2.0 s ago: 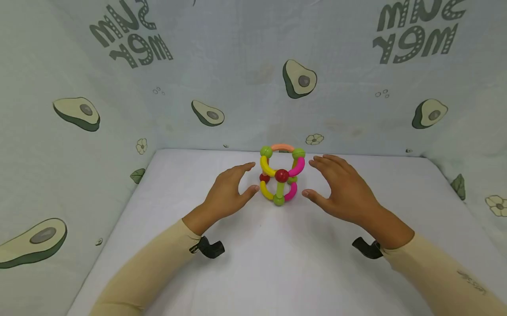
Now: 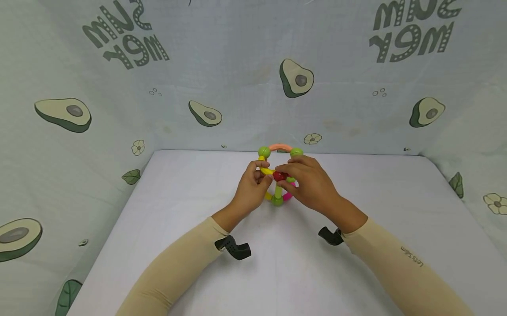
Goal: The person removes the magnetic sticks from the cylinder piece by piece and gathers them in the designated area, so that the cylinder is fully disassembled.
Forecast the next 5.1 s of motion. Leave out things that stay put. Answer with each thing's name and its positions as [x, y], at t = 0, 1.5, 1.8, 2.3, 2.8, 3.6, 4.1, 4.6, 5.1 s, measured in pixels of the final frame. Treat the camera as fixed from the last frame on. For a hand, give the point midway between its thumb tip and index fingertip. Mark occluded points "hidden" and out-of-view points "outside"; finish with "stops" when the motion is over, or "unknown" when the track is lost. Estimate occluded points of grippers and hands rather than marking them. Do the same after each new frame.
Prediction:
yellow curved magnetic stick: [265, 169] [258, 167] [258, 168] [258, 168] [258, 168] [260, 170] [262, 175] [265, 178] [271, 181]
green magnetic ball: [264, 152] [264, 152] [264, 152] [264, 152] [264, 152] [264, 153] [263, 157] [262, 161] [264, 166]
peach curved magnetic stick: [280, 147] [280, 147] [280, 147] [280, 147] [280, 147] [279, 146] [277, 147] [274, 148] [270, 150]
peach straight magnetic stick: hidden [265, 166] [265, 166] [265, 166] [265, 166] hidden hidden [261, 176] [263, 180]
left hand: [280, 171] [267, 176] [266, 179] [266, 185] [270, 183] [270, 186] [270, 189] [270, 192] [270, 197]
right hand: [288, 180] [288, 178] [293, 175] [312, 185] [300, 196] [297, 193] [298, 194] [302, 195] [305, 194]

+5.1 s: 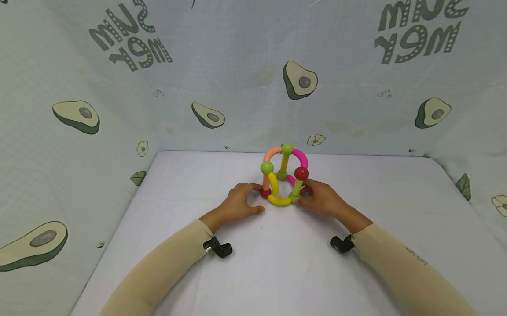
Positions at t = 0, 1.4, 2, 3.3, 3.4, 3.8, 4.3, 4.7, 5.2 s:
yellow curved magnetic stick: [274, 183] [297, 182] [301, 182] [301, 187] [301, 187] [301, 190] [299, 192] [298, 192] [309, 192]
green magnetic ball: [267, 168] [282, 176] [286, 177] stops
peach curved magnetic stick: [273, 152] [268, 165] stops
peach straight magnetic stick: [266, 182] [280, 190] stops
left hand: [273, 199] [284, 213] [285, 208] [299, 179] stops
right hand: [308, 196] [314, 186] [318, 184] [309, 184] [309, 186] [308, 193] [304, 196] [304, 197] [316, 195]

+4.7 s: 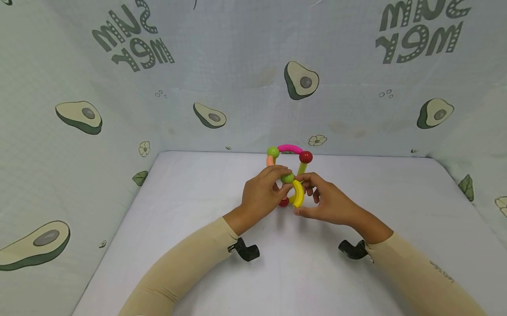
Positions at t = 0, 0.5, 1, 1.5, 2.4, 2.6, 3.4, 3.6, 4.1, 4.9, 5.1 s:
yellow curved magnetic stick: [299, 192] [311, 192] [324, 195] [336, 195] [351, 198] [353, 200] [356, 209] [355, 208] [355, 203] stops
left hand: [301, 180] [301, 180] [300, 181] [301, 180] [301, 179] [300, 180] [299, 184] [299, 183] [284, 174] [285, 169] [286, 167]
right hand: [305, 197] [317, 196] [331, 198] [342, 200] [357, 203] [359, 205] [362, 213] [362, 212] [350, 196] [308, 180] [299, 179]

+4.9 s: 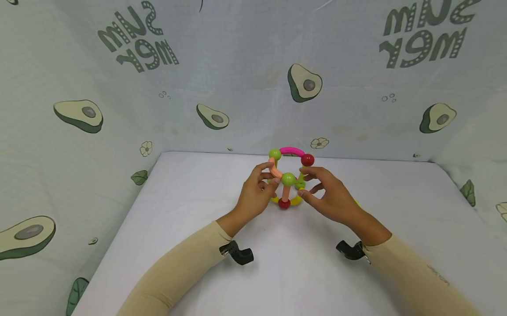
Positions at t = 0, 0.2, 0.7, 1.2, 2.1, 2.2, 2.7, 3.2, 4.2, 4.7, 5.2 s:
left hand: [287, 172] [288, 170] [289, 169] [288, 169] [281, 171] [280, 172] [277, 173] [276, 175] [299, 195] [299, 199] [299, 199]
right hand: [310, 183] [301, 182] [297, 182] [298, 183] [298, 183] [297, 183] [298, 183] [298, 182] [298, 184] stops

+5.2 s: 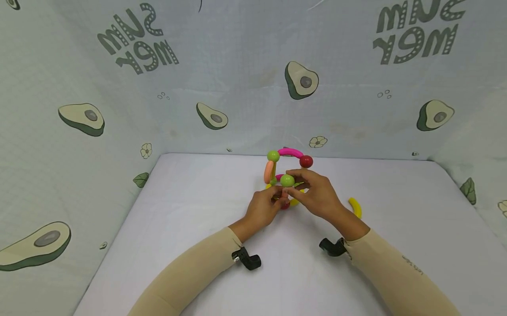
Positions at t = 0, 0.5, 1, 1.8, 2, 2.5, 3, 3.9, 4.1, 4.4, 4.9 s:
green magnetic ball: [288, 181] [291, 177] [312, 170] [331, 163] [331, 164] [328, 162] [324, 165] stops
right hand: [296, 183] [300, 179] [320, 172] [341, 163] [341, 163] [338, 162] [334, 165] [336, 169] [337, 168] [338, 166] [330, 172]

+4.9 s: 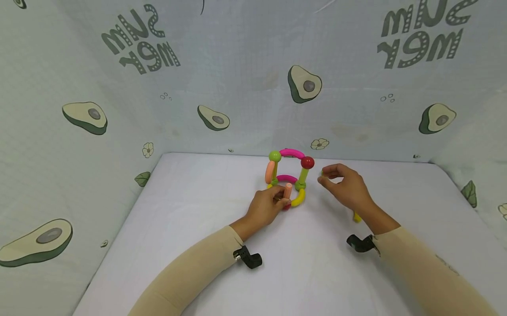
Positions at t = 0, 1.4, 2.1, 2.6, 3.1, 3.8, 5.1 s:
peach straight magnetic stick: [288, 191] [288, 191] [288, 191] [289, 191] [288, 191] [289, 188] [314, 187]
right hand: [332, 176] [297, 188] [298, 188] [298, 188] [298, 186] [300, 181] [336, 190]

